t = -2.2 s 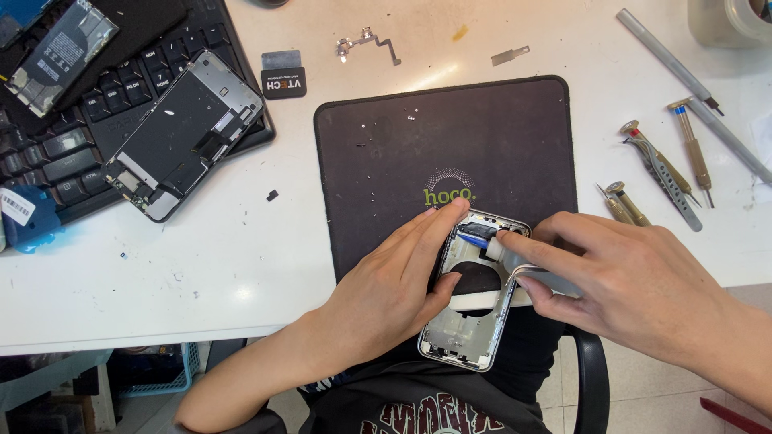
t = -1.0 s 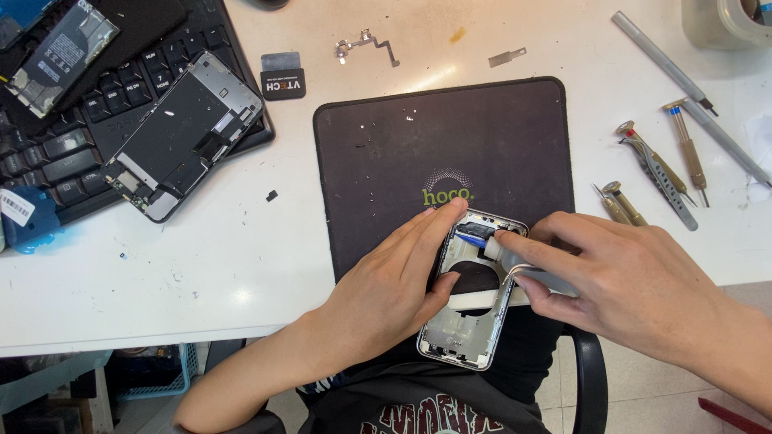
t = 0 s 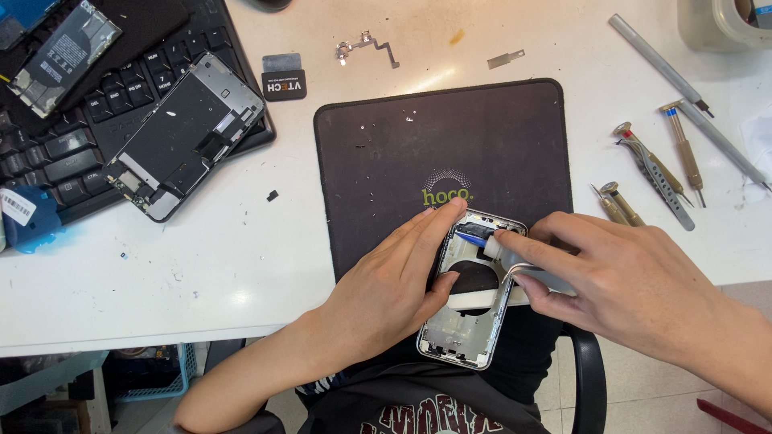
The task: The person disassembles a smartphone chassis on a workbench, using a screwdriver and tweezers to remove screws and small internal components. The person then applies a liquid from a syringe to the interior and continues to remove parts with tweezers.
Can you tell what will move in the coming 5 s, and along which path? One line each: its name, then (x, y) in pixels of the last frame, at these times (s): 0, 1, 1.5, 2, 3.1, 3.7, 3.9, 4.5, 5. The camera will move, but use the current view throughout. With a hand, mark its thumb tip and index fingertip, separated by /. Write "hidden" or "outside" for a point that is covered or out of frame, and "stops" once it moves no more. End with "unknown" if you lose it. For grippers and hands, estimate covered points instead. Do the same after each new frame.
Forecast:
silver phone chassis with round cutout: (473, 289) (471, 289) (471, 287) (474, 287) (463, 293) (461, 279) (460, 277) (452, 277) (449, 278)
clear squeeze bottle with blue nozzle: (533, 270) (531, 271) (532, 270) (575, 269) outside outside stops
curved metal tweezers: (534, 271) (530, 273) (530, 272) (588, 263) outside (544, 271) (523, 258) (507, 258) (505, 258)
small black flex cable component: (476, 230) (476, 229) (476, 229) (482, 229) (505, 256) (496, 244) (493, 241) (487, 237) (487, 237)
left hand: (453, 278)/(454, 202) (453, 277)/(453, 202) (452, 276)/(453, 201) (453, 278)/(455, 201) (444, 266)/(469, 239) (466, 332)/(453, 232) (459, 333)/(448, 234) (467, 330)/(443, 232) (470, 338)/(443, 235)
right hand: (527, 289)/(505, 236) (530, 290)/(501, 238) (527, 290)/(497, 237) (562, 292)/(559, 225) outside (553, 288)/(554, 266) (526, 269)/(528, 243) (511, 269)/(508, 238) (507, 269)/(502, 239)

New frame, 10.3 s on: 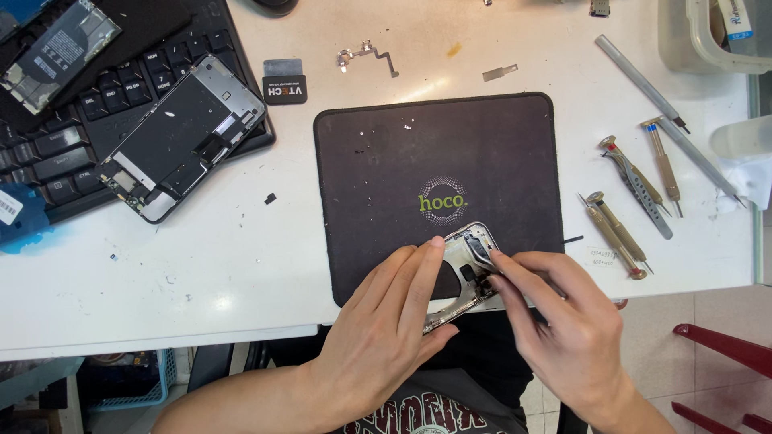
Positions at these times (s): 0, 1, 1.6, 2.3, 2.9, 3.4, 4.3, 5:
silver phone chassis with round cutout: (434, 286) (440, 284) (442, 284) (439, 284) (447, 285) (422, 292) stops
curved metal tweezers: (498, 271) (525, 250) (514, 266) (501, 260) (522, 244) (507, 250) (495, 237) (509, 256)
small black flex cable component: (476, 248) (484, 254) (484, 247) (476, 245) (487, 255) (476, 271) stops
left hand: (450, 341)/(433, 241) (462, 330)/(453, 248) (456, 332)/(436, 243) (455, 334)/(431, 243) (448, 333)/(448, 245) (425, 344)/(459, 244) (424, 338)/(444, 245) (437, 339)/(445, 251)
right hand: (497, 281)/(498, 252) (517, 253)/(515, 227) (507, 282)/(499, 255) (505, 279)/(487, 244) (523, 259)/(516, 228) (490, 256)/(478, 229) (485, 254)/(468, 224) (516, 274)/(494, 250)

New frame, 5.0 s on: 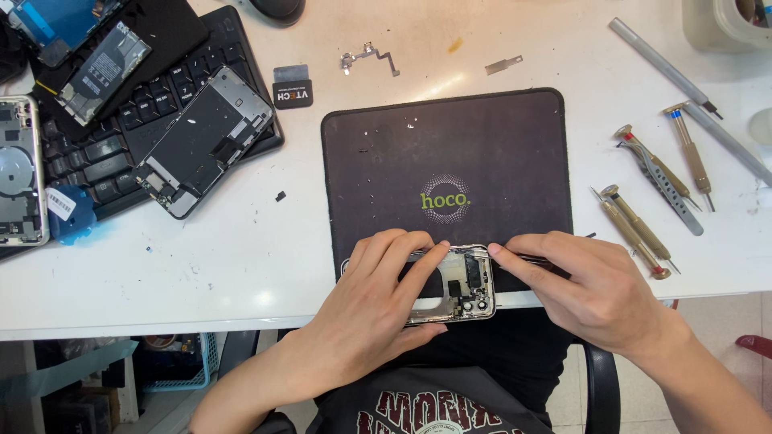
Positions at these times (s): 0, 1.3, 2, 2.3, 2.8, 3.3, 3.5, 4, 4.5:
right hand: (521, 273)/(494, 248) (524, 278)/(513, 251) stops

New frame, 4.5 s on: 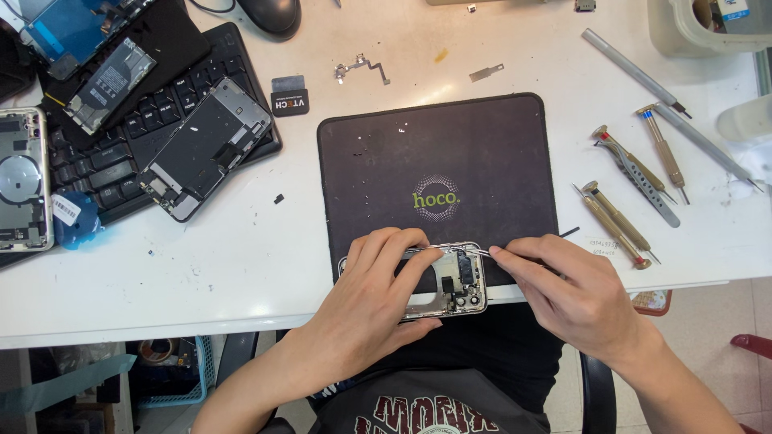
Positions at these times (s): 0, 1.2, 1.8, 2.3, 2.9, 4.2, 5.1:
silver phone chassis with round cutout: (413, 282) (412, 283) (410, 284) (411, 282) (410, 283) (417, 279) (436, 292)
curved metal tweezers: (497, 256) (510, 258) (533, 257) (540, 262) (538, 260) (527, 238) (573, 275)
small black flex cable component: (464, 268) (472, 274) (479, 278) (482, 285) (472, 298) (199, 245) (235, 241)
left hand: (435, 329)/(436, 255) (463, 263)/(464, 250) (442, 265)/(456, 250) (465, 324)/(467, 290) (460, 311)/(454, 302) (223, 276)/(206, 253) (428, 348)/(415, 260)
right hand: (512, 269)/(496, 248) (515, 269)/(508, 252) (531, 264)/(531, 247) (525, 265)/(528, 247) (525, 263)/(528, 245) (528, 244)/(531, 229) (537, 279)/(539, 249)

